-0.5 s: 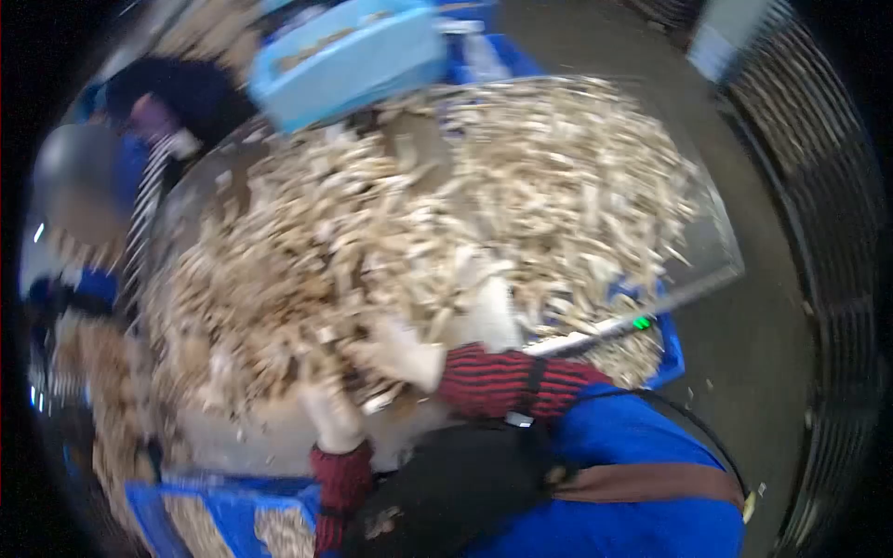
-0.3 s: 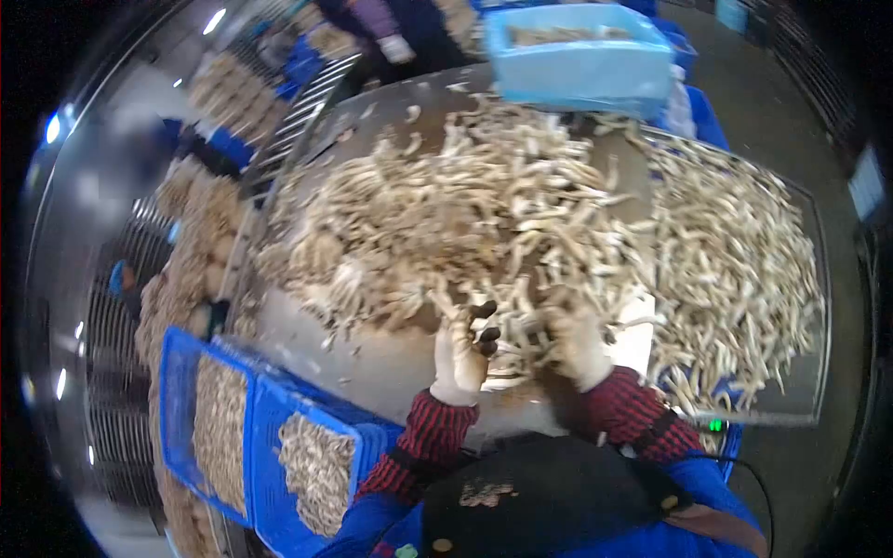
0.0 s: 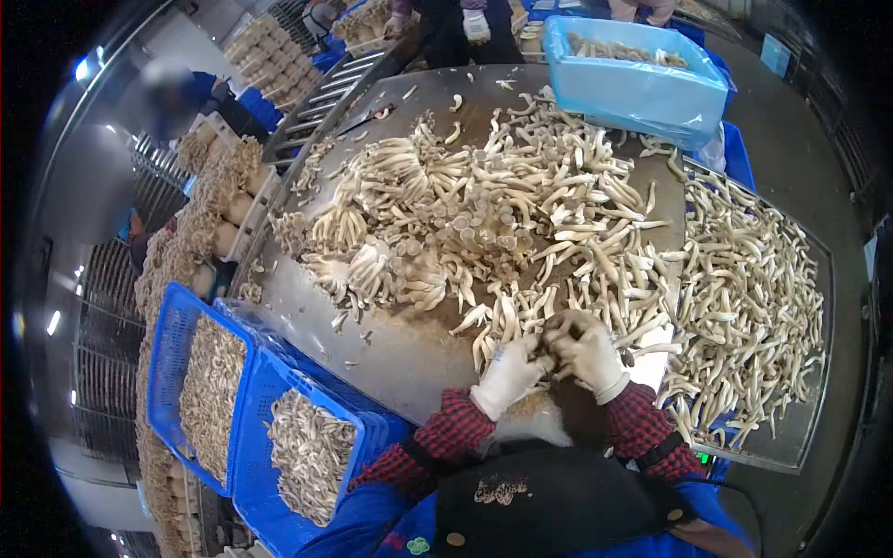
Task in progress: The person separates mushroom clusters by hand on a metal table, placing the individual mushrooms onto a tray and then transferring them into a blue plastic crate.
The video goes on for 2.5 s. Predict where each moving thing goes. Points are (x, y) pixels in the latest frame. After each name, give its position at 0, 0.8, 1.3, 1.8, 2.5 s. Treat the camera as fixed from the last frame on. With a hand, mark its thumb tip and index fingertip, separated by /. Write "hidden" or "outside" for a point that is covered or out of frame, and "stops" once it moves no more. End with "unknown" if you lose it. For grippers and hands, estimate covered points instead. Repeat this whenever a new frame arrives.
brown-capped mushroom cluster: (484, 233) (484, 233) (484, 233) (488, 223) (504, 324)
handful of separated long white mushrooms: (512, 315) (563, 304) hidden hidden hidden
small mushroom scraps: (543, 352) (304, 370) hidden hidden hidden
left hand: (543, 359)/(546, 343) (319, 367)/(311, 364) (476, 335)/(464, 311) (466, 250)/(452, 230) (470, 361)/(441, 321)
right hand: (550, 340)/(560, 311) (531, 368)/(538, 355) (518, 284)/(529, 274) (500, 250)/(526, 220) (535, 351)/(525, 284)

